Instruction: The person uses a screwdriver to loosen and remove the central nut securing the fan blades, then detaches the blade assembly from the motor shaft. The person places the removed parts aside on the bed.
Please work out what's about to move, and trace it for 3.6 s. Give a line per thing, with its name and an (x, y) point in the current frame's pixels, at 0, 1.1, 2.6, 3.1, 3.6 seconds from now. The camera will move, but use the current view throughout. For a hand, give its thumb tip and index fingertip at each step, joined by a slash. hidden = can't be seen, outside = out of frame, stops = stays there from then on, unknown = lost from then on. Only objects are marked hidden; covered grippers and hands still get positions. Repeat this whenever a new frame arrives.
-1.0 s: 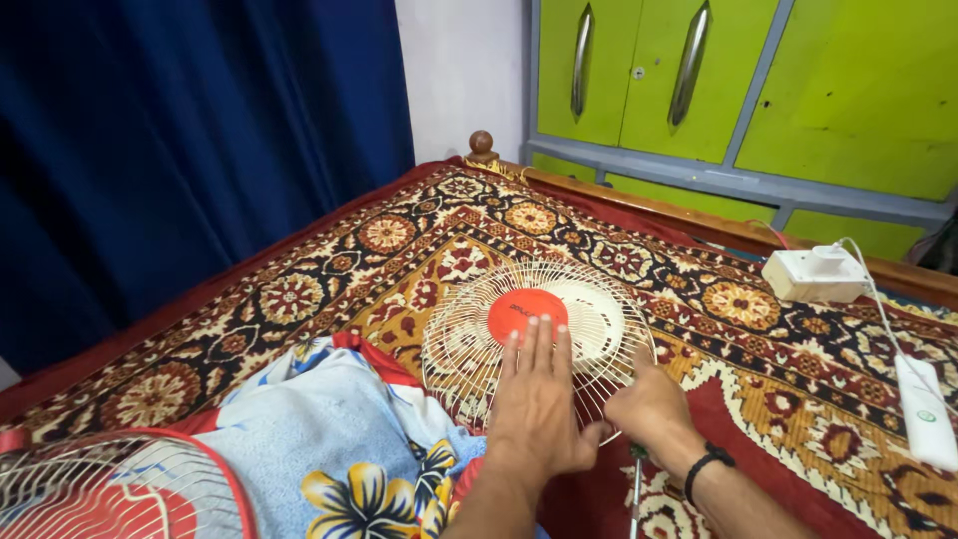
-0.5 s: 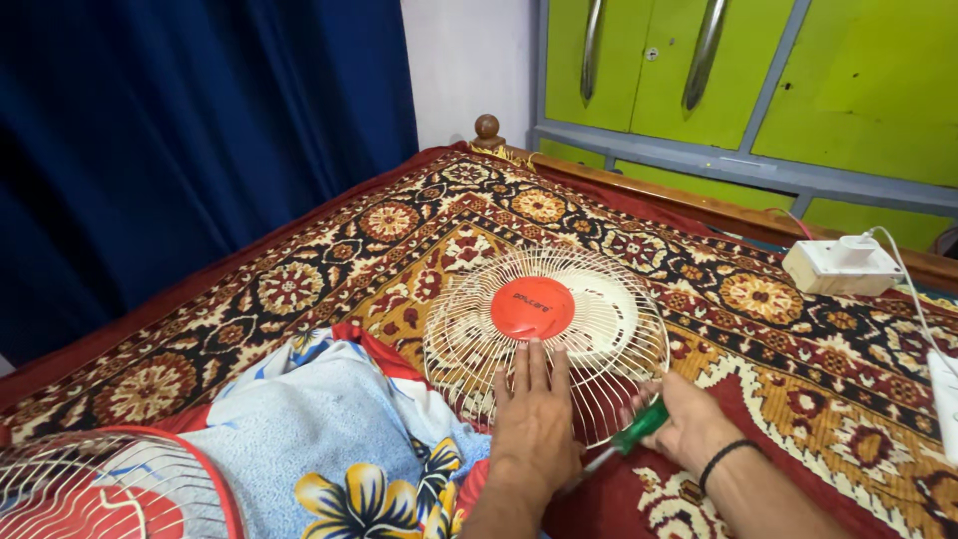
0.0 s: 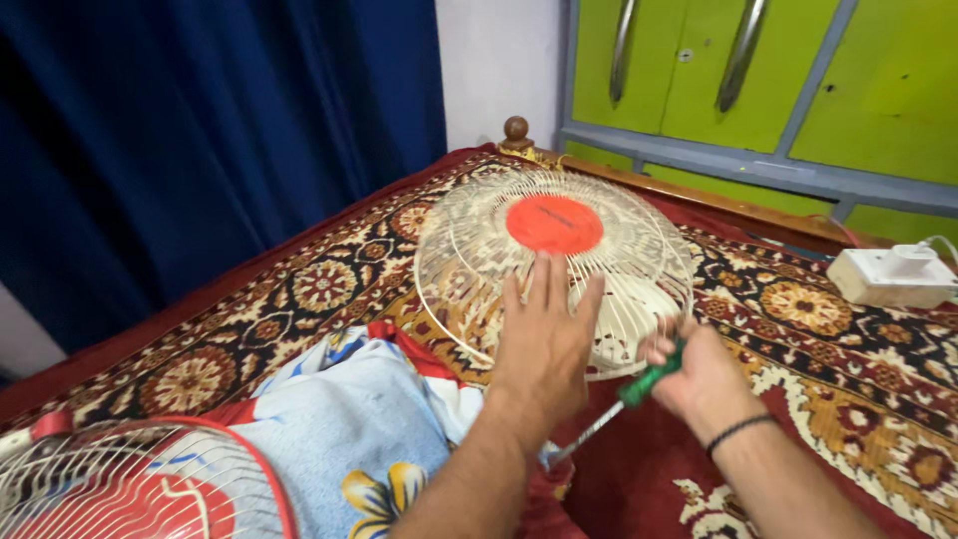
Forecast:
white wire fan guard with red center: (554, 258) (377, 328) hidden hidden hidden
green-handled screwdriver: (624, 400) (550, 460) (550, 460) hidden hidden
cream plastic motor cover: (626, 317) (626, 317) (167, 390) outside outside
left hand: (563, 366)/(586, 276) (493, 400)/(447, 313) (219, 535)/outside outside unknown
right hand: (673, 321)/(672, 324) (585, 363)/(602, 369) (234, 476)/(192, 426) outside outside

